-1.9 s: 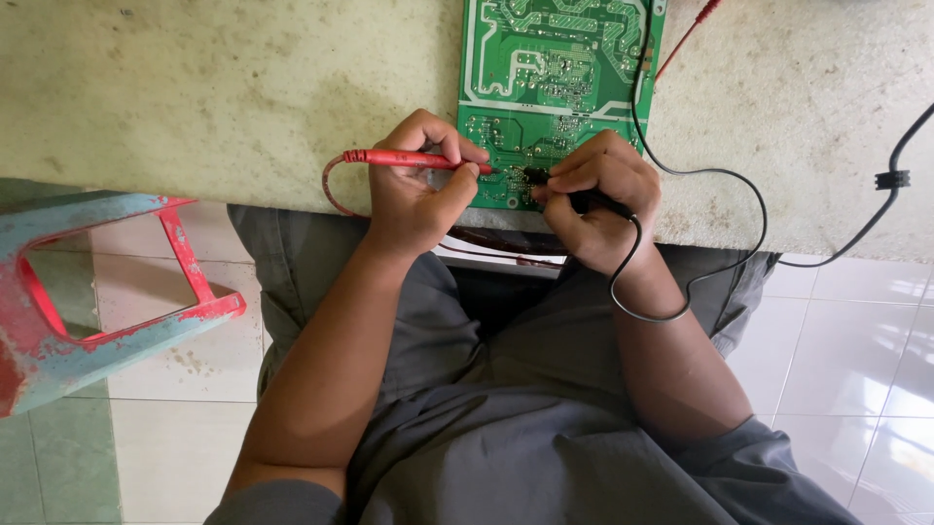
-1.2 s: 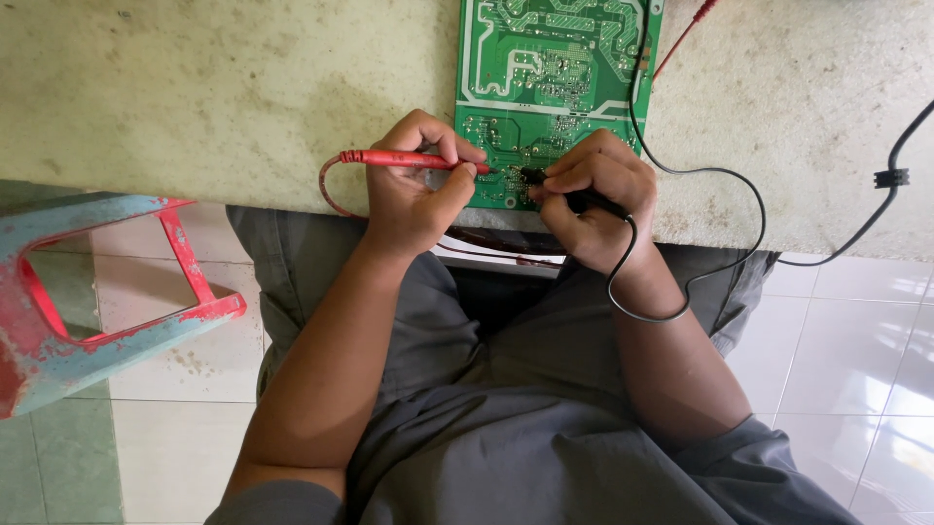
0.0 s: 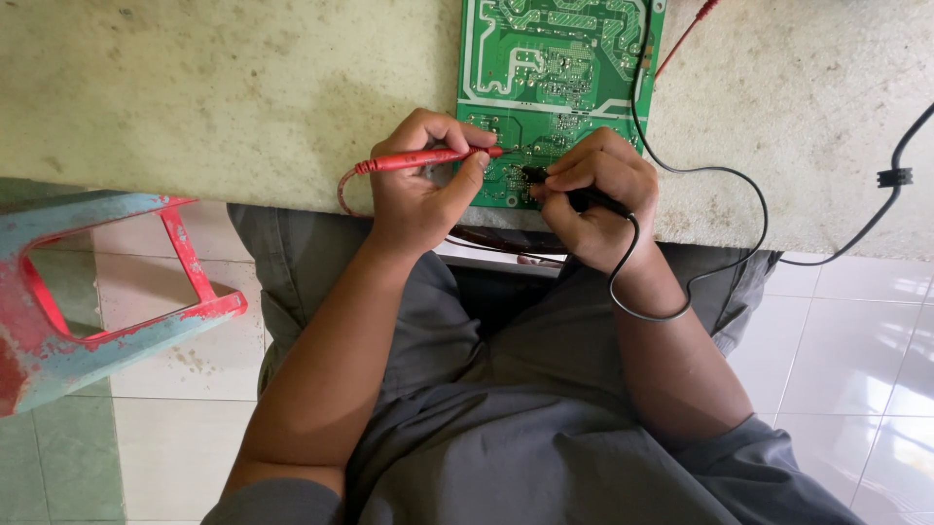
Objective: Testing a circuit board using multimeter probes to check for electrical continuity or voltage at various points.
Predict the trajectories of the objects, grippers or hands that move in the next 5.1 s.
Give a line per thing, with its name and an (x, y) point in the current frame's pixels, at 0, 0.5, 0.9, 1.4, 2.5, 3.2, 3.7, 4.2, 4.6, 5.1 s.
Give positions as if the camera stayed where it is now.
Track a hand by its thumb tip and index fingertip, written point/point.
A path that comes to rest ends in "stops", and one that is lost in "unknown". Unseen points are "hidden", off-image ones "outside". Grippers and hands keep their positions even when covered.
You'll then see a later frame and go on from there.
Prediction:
red multimeter probe: (426, 157) (428, 158) (426, 157) (349, 154) (342, 177) (423, 160) (437, 152) stops
black multimeter probe: (582, 195) (581, 196) (617, 203) hidden hidden hidden hidden (704, 196) (639, 171) (629, 172)
left hand: (487, 152)/(467, 156) (486, 152)/(467, 156) (487, 151)/(465, 155) (418, 145)/(394, 148) (404, 167)/(388, 167) (483, 156)/(463, 159) (498, 147)/(479, 151) (501, 146)/(492, 131) (502, 145)/(491, 135) (503, 147)/(492, 139)
right hand: (543, 180)/(550, 190) (541, 181)/(551, 191) (583, 193)/(588, 200) (707, 348)/(680, 397) (739, 510)/(670, 497) (691, 248)/(727, 254) (887, 377)/(884, 355) (663, 208)/(698, 206) (605, 158)/(628, 175) (597, 157)/(617, 174)

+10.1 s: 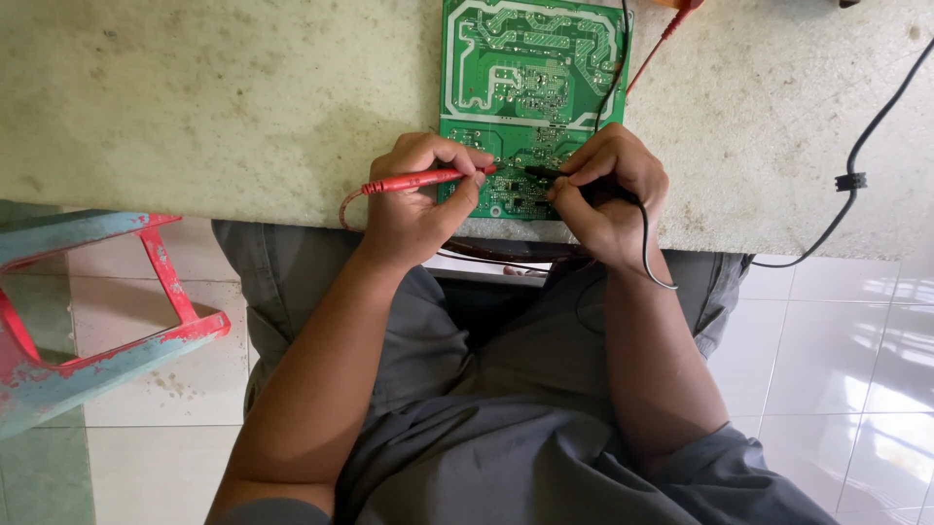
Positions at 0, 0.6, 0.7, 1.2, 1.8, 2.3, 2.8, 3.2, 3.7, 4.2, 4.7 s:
right hand: (558, 177)/(577, 188) (549, 175)/(558, 178) (550, 176)/(559, 180) (551, 175)/(556, 179) (553, 177)/(557, 180) (551, 175)/(556, 180) (552, 176)/(557, 182) (553, 177)/(556, 181) (557, 173)/(564, 179) (555, 173)/(564, 180) (549, 182)/(557, 188)

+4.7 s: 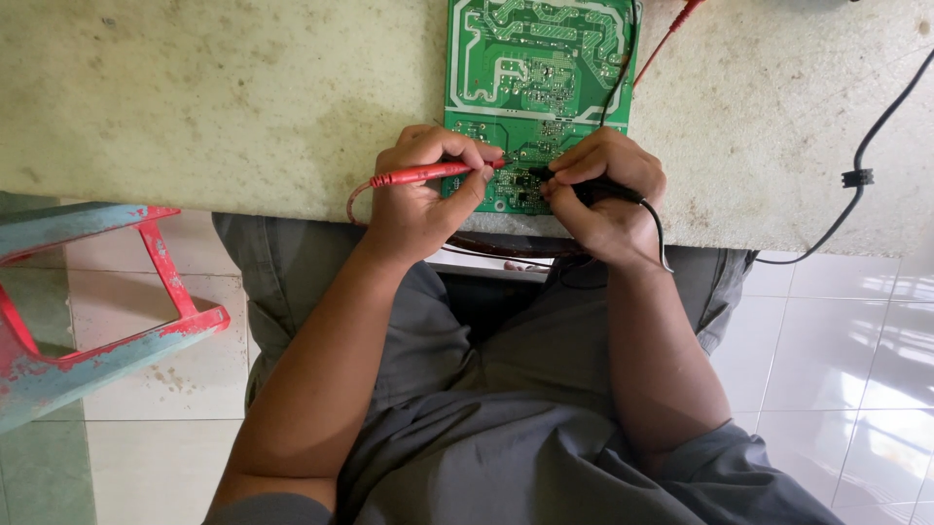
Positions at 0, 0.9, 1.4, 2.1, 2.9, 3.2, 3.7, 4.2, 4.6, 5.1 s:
black multimeter probe: (588, 187) (588, 185) (588, 186) (587, 186) (620, 180) (613, 177) stops
right hand: (554, 177)/(563, 183) (556, 176)/(563, 182) (555, 175)/(563, 182) (552, 176)/(563, 183) (600, 165)/(602, 173) (593, 166)/(594, 171) stops

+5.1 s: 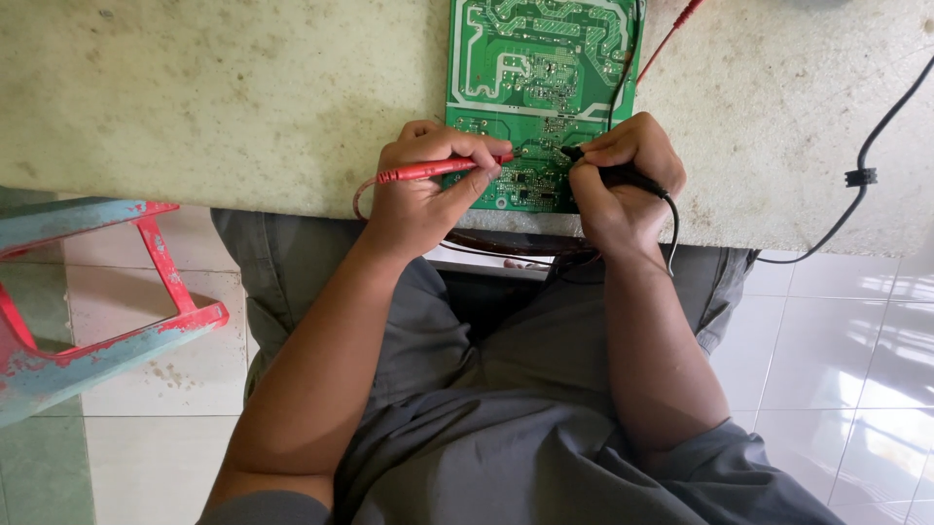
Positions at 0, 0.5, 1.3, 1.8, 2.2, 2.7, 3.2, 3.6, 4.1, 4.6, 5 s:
red multimeter probe: (444, 166) (445, 165) (436, 158) (466, 121) (464, 124) (465, 127) stops
left hand: (496, 163)/(490, 171) (496, 165)/(490, 171) (497, 154)/(487, 160) (520, 129)/(514, 136) (517, 130)/(511, 135) (519, 136)/(512, 137) stops
right hand: (595, 163)/(595, 168) (588, 164)/(591, 168) (587, 161)/(591, 169) (588, 163)/(593, 175) (589, 161)/(595, 171) (589, 162)/(594, 172) (588, 160)/(593, 172) (581, 157)/(593, 173) stops

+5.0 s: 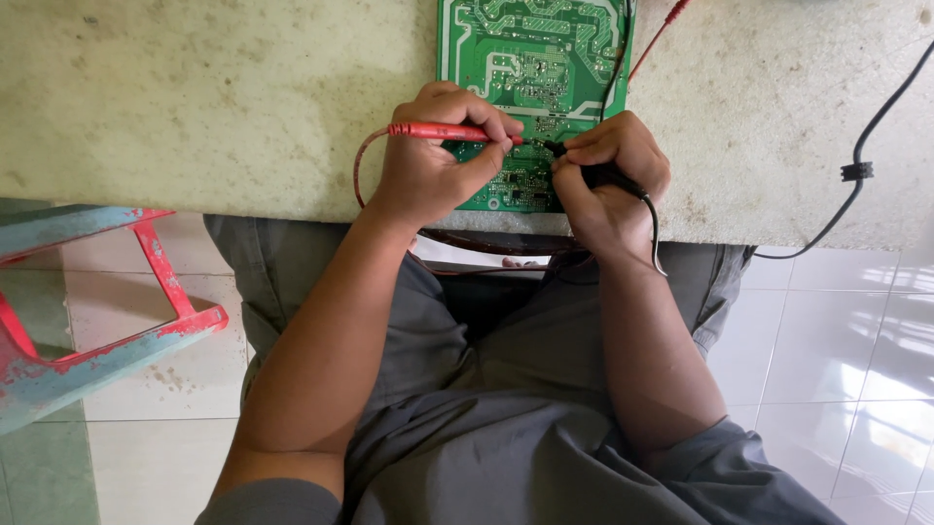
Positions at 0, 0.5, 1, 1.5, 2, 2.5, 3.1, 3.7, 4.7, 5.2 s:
right hand: (568, 154)/(581, 170) (568, 155)/(577, 169) (568, 155)/(579, 171) (593, 161)/(595, 171) (592, 163)/(594, 171) (589, 163)/(593, 171) (590, 162)/(592, 172) (589, 160)/(592, 170) (572, 149)/(587, 166) (562, 146)/(582, 166)

